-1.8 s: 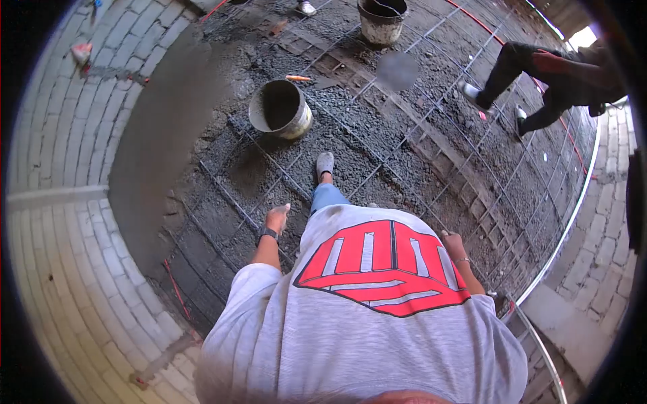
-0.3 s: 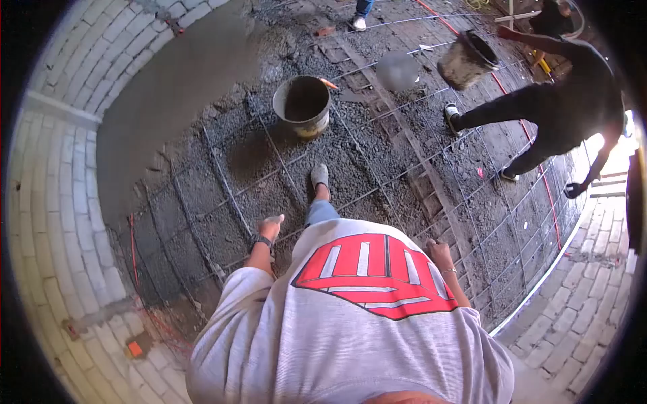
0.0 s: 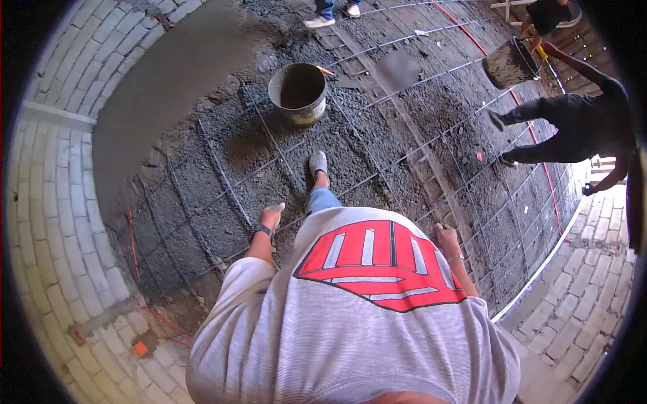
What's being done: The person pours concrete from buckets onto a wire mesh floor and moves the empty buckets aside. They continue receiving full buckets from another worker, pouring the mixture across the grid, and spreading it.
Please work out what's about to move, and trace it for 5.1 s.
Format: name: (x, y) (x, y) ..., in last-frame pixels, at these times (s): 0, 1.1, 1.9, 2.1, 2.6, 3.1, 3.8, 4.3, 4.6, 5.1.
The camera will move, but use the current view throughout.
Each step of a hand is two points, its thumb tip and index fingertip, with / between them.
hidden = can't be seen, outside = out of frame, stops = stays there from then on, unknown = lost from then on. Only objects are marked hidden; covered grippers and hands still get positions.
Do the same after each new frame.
left hand: (283, 205)/(281, 209) (283, 204)/(281, 214) (290, 200)/(287, 203) (288, 198)/(285, 204) (285, 206)/(282, 208) (290, 203)/(286, 205) stops

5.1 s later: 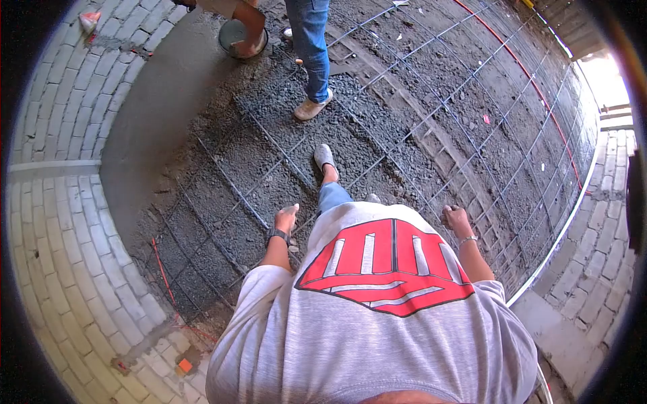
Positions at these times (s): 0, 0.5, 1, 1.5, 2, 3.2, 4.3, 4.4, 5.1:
bucket with yellow label: (244, 39) (244, 39) (244, 39) (244, 39) (244, 39) (244, 39) (233, 142) (236, 140) (306, 107)
left hand: (297, 206)/(295, 208) (296, 206)/(294, 207) (298, 203)/(295, 205) (274, 188)/(273, 187) (239, 150)/(238, 154) (250, 158)/(247, 166) (239, 143)/(240, 145) (245, 145)/(239, 148) (289, 113)/(292, 118)
right hand: (445, 207)/(445, 213) (443, 204)/(443, 211) (448, 204)/(447, 211) (445, 204)/(444, 211) (437, 195)/(436, 202) (427, 152)/(429, 161) (391, 118)/(395, 124) (391, 120)/(395, 125) (450, 211)/(447, 219)

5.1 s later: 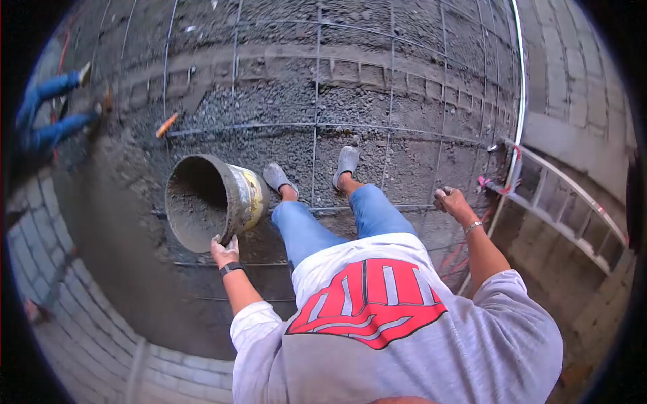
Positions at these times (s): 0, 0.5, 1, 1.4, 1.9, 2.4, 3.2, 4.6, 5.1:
bucket with yellow label: (215, 202) (311, 49) outside outside stops
left hand: (216, 236)/(221, 232) (286, 74)/(287, 77) outside outside (390, 3)/(375, 9) (536, 32)/(540, 54) (498, 97)/(487, 99) (299, 286)/(298, 287) (260, 271)/(260, 266)
right hand: (440, 190)/(441, 198) (476, 213)/(472, 219) (497, 174)/(494, 181) (494, 156)/(491, 164) (498, 158)/(496, 164) (552, 106)/(545, 101) (520, 114)/(513, 117) (478, 183)/(477, 170) (475, 144)/(469, 149)

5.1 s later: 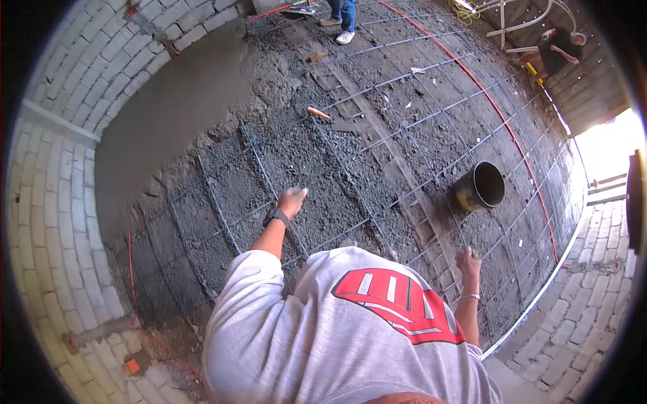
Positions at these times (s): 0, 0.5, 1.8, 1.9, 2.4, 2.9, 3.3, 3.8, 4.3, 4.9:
left hand: (304, 193)/(300, 196) (287, 237)/(279, 240) (307, 217)/(304, 220) (311, 216)/(307, 217) (310, 220)/(308, 221) (308, 224)/(304, 226) (312, 225)/(308, 225) (316, 226)/(313, 228) stops
right hand: (466, 249)/(460, 254) (427, 300)/(431, 303) (437, 285)/(432, 291) (435, 288)/(431, 292) (425, 307)/(422, 314) (427, 310)/(425, 315) (428, 311)/(425, 317) (432, 312)/(428, 318) (439, 310)/(434, 316) (439, 310)/(434, 316)

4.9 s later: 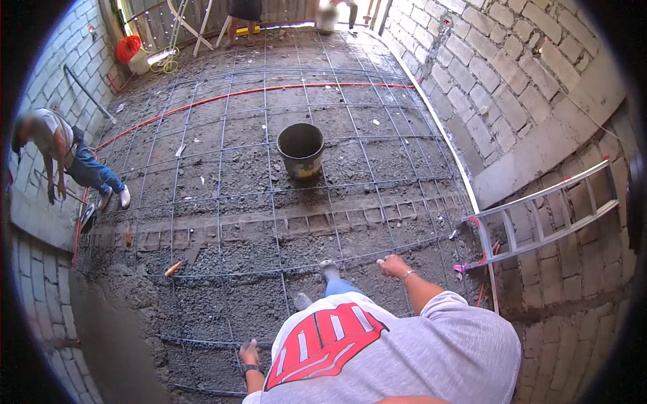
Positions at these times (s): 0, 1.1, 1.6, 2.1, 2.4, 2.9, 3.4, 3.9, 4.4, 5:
left hand: (254, 340)/(254, 343) (250, 341)/(252, 343) (250, 340)/(251, 342) (248, 338)/(248, 340) (247, 338)/(247, 339) (249, 340)/(250, 341) (247, 340)/(248, 341) (243, 341)/(244, 342) (246, 339)/(246, 339) (242, 309)/(243, 313)
right hand: (379, 261)/(385, 265) (372, 258)/(378, 262) (370, 262)/(377, 266) (374, 247)/(381, 252) (372, 215)/(375, 219) (363, 191)/(366, 197) (369, 197)/(373, 204) (364, 155)/(368, 162) (359, 122)/(365, 127) (342, 88)/(347, 93)

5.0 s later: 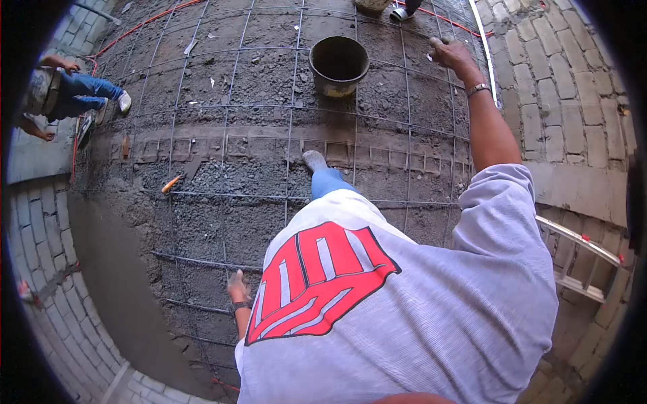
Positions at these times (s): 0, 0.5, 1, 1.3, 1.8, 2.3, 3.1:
concrete-streaked white bucket with dark rim: (372, 5) (372, 5) (372, 5) (372, 5) (291, 108) (288, 124) (193, 173)
left hand: (242, 270)/(242, 274) (233, 232)/(232, 234) (238, 229)/(238, 230) (236, 225)/(235, 226) (253, 257)/(248, 263) (247, 289)/(249, 293) (239, 315)/(243, 315)
right hand: (433, 39)/(436, 46) (419, 18)/(422, 25) outside/(404, 2) outside (270, 56)/(276, 56) (237, 119)/(244, 120) (118, 215)/(124, 214)

